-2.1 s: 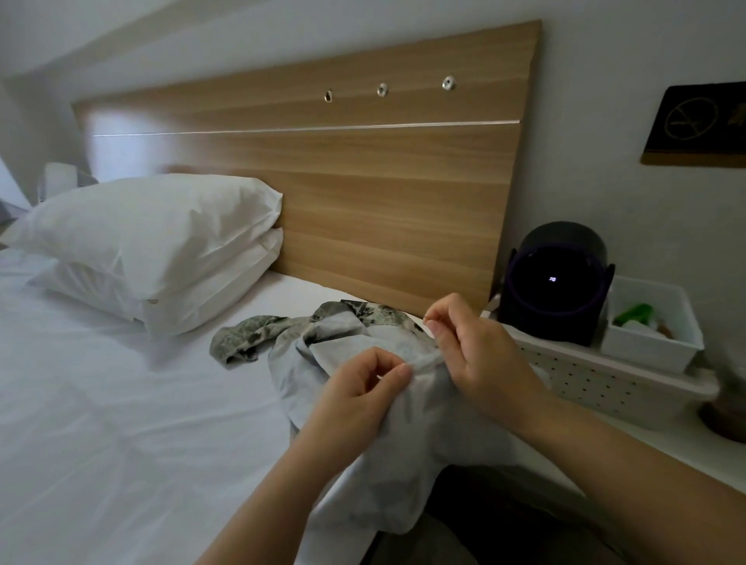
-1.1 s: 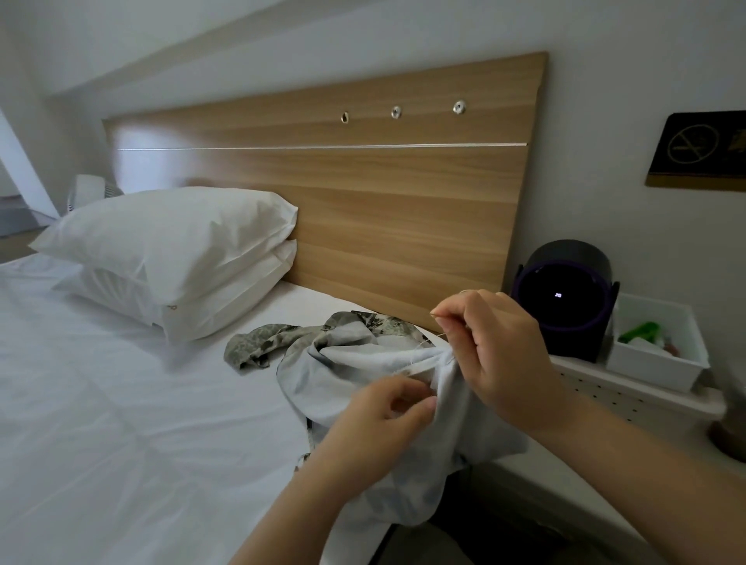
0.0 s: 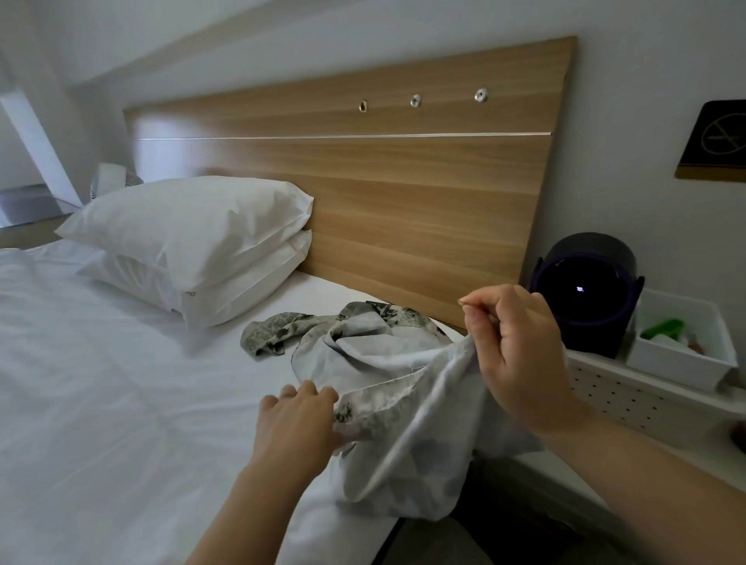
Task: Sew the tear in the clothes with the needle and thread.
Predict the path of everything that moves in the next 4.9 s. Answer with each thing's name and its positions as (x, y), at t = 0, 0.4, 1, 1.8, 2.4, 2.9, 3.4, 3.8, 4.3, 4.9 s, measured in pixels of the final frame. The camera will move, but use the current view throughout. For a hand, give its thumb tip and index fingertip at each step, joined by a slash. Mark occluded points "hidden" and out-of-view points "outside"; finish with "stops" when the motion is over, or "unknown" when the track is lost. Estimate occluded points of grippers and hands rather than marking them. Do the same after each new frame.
grey patterned garment: (406, 414) (409, 424) (410, 420) (414, 418) (421, 417) (427, 418) (431, 417) (429, 422) stops
sewing needle with white thread: (460, 304) (444, 329) (449, 335) (454, 331) (466, 318) (476, 311) (483, 317) (463, 366) (465, 376) (477, 385)
left hand: (343, 416)/(337, 386) (461, 392)/(450, 378) (466, 420)/(451, 414) (480, 412)/(469, 423) (453, 383)/(451, 395) (446, 366)/(455, 357) (455, 363)/(461, 363) (451, 367)/(457, 380) (449, 374)/(452, 387) (460, 382)/(466, 399)
right hand: (473, 299)/(467, 301) (457, 327)/(449, 327) (462, 328)/(453, 330) (469, 328)/(459, 330) (478, 316)/(469, 318) (488, 311)/(477, 310) (488, 320)/(480, 319) (468, 362)/(456, 372) (466, 374)/(456, 382) (482, 387)/(472, 393)

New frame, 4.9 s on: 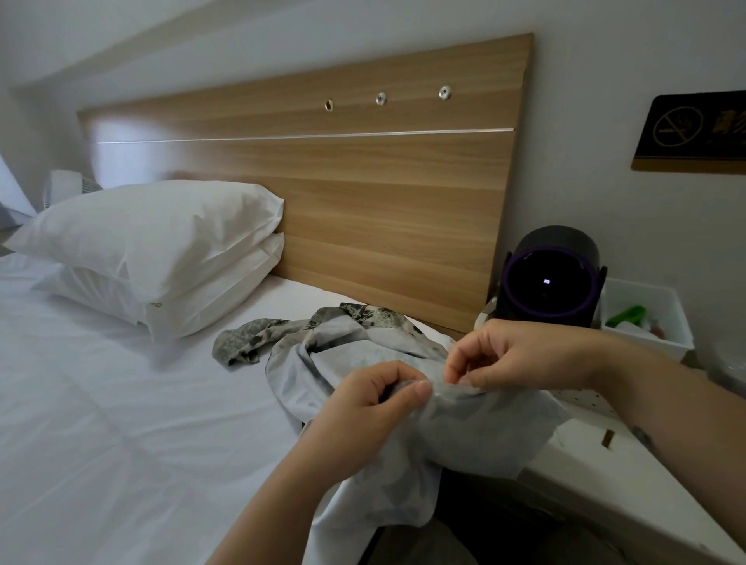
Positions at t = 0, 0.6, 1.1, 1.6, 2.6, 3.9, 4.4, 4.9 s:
grey patterned garment: (399, 429) (399, 425) (400, 421) (393, 411) (391, 411) (385, 412) (392, 415) (384, 420)
sewing needle with white thread: (448, 384) (430, 383) (414, 362) (452, 280) (414, 294) (388, 347) (422, 333) (395, 373)
left hand: (430, 383)/(437, 399) (427, 380)/(428, 402) (412, 362)/(413, 380) (361, 343)/(373, 352) (364, 342)/(374, 353) (373, 348)/(376, 363) (396, 360)/(401, 376) (381, 363)/(394, 377)
right hand: (453, 386)/(442, 394) (429, 388)/(424, 373) (423, 373)/(410, 364) (456, 279)/(444, 294) (415, 291)/(416, 302) (389, 363)/(387, 348) (419, 327)/(426, 332) (397, 379)/(395, 404)

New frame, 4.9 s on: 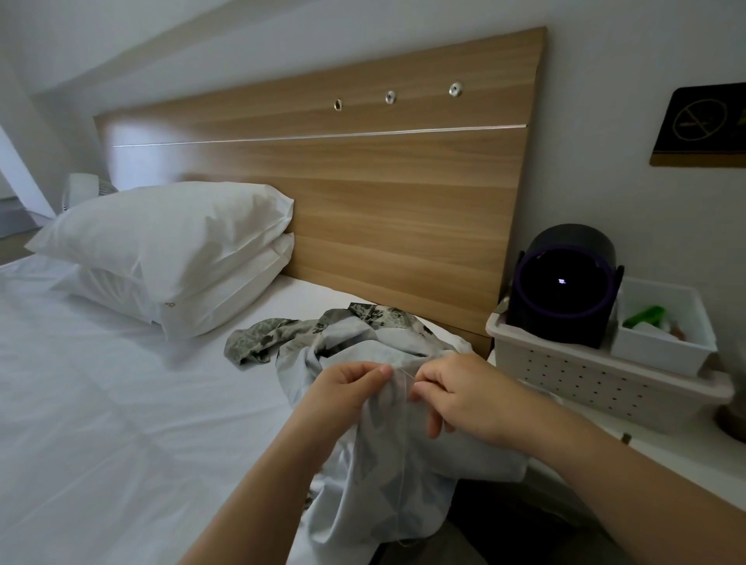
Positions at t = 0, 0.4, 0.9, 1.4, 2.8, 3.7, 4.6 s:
grey patterned garment: (394, 422) (393, 421) (393, 419) (393, 420) (399, 407) (398, 424) (404, 425)
sewing needle with white thread: (406, 375) (407, 374) (407, 372) (399, 377) (558, 288) (419, 332) (437, 364)
left hand: (391, 364)/(404, 379) (392, 362)/(403, 379) (396, 364)/(406, 373) (380, 352)/(392, 355) (349, 326)/(357, 336) (417, 375)/(416, 384) (421, 381)/(425, 381)
right hand: (407, 381)/(406, 406) (407, 382)/(407, 408) (411, 378)/(409, 408) (400, 374)/(400, 374) (509, 310)/(505, 313) (421, 333)/(420, 338) (440, 362)/(438, 368)

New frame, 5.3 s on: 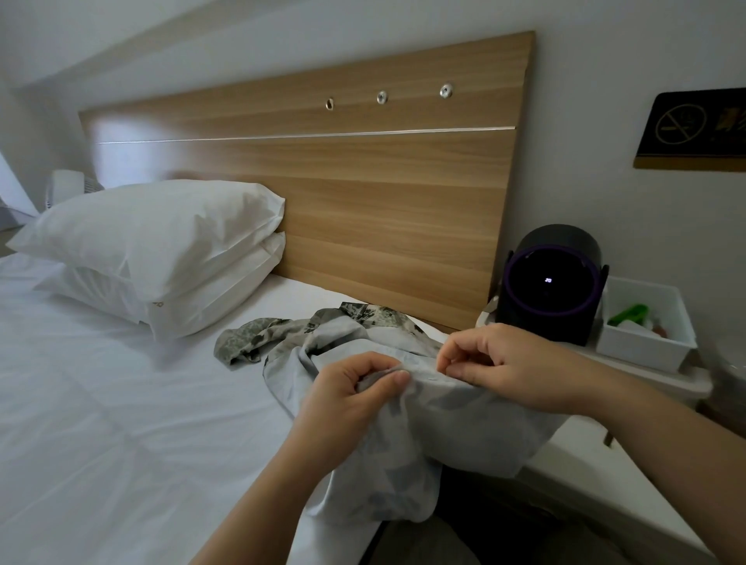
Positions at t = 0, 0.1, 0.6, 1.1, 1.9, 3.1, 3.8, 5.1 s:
grey patterned garment: (396, 419) (396, 419) (398, 419) (396, 421) (392, 416) (385, 414) stops
sewing needle with white thread: (434, 372) (434, 371) (436, 377) (422, 371) (415, 343) (540, 182) (490, 198) (388, 359)
left hand: (408, 371)/(411, 374) (408, 373)/(413, 375) (406, 376)/(413, 378) (423, 377)/(426, 387) (404, 359)/(405, 372) (344, 353)/(332, 355) (335, 358)/(337, 368) (365, 347)/(370, 357)
right hand: (438, 370)/(433, 379) (440, 370)/(431, 378) (443, 376)/(433, 385) (422, 377)/(423, 379) (423, 372)/(402, 369) (525, 202)/(537, 189) (475, 226)/(484, 219) (396, 367)/(403, 373)

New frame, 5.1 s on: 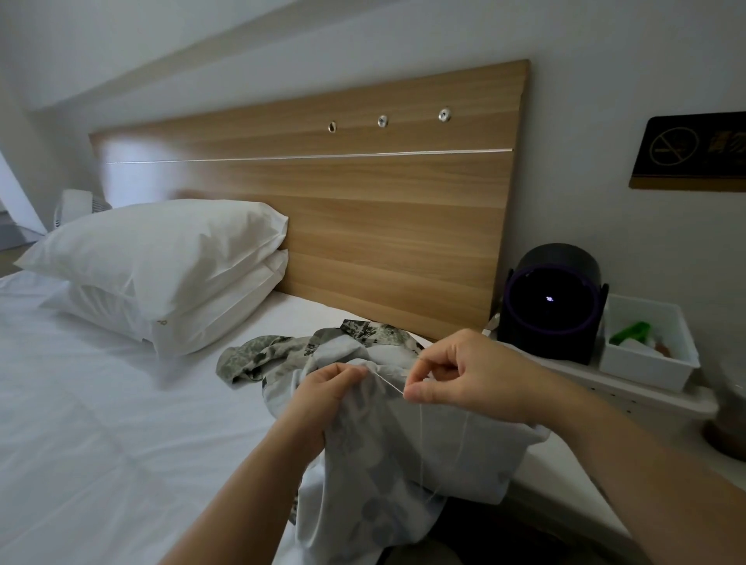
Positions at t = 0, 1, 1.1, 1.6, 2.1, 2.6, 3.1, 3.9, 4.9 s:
sewing needle with white thread: (389, 382) (392, 392) (391, 396) (394, 394) (394, 377) (395, 363) (393, 352) (525, 313) (408, 354)
left hand: (366, 367)/(371, 378) (386, 389)/(389, 396) (384, 386)/(387, 394) (384, 381)/(387, 392) (390, 379)/(392, 390) (391, 362)/(390, 376) (406, 367)/(410, 379) (367, 355)/(359, 366) (400, 393)/(398, 403)
right hand: (397, 390)/(404, 396) (398, 391)/(384, 406) (397, 398)/(385, 413) (402, 397)/(391, 413) (396, 380)/(398, 383) (392, 373)/(402, 359) (392, 361)/(390, 360) (478, 327)/(477, 336) (416, 360)/(421, 369)

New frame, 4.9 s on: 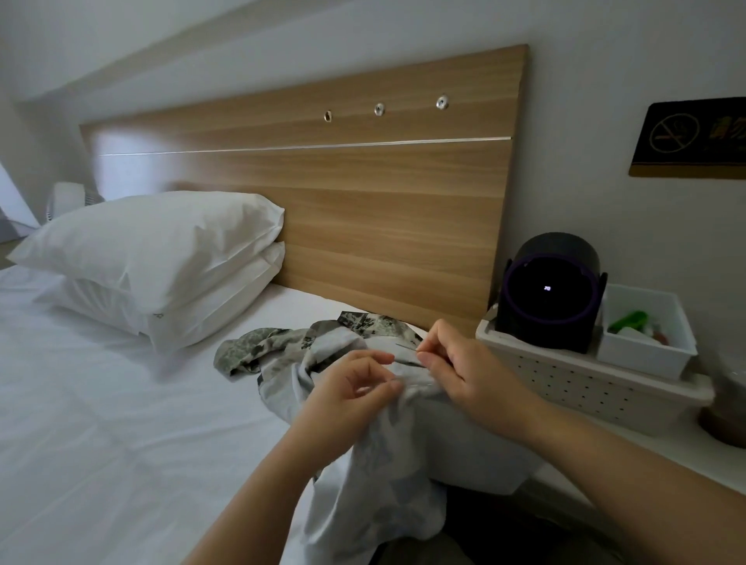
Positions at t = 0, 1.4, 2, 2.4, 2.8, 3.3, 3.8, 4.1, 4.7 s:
sewing needle with white thread: (407, 346) (418, 382) (408, 380) (393, 372) (395, 362) (435, 371) (380, 376) (375, 365) (462, 277)
left hand: (400, 385)/(397, 395) (407, 387)/(417, 392) (405, 388)/(414, 395) (406, 372)/(413, 382) (396, 375)/(408, 379) (353, 362)/(352, 370) (352, 362)/(360, 368) (358, 363)/(370, 368) (352, 369)/(360, 375)
right hand: (415, 352)/(420, 361) (430, 385)/(420, 392) (407, 381)/(400, 375) (402, 390)/(384, 379) (398, 361)/(391, 362) (444, 375)/(438, 391) (380, 379)/(378, 377) (373, 368)/(381, 370) (398, 296)/(415, 305)

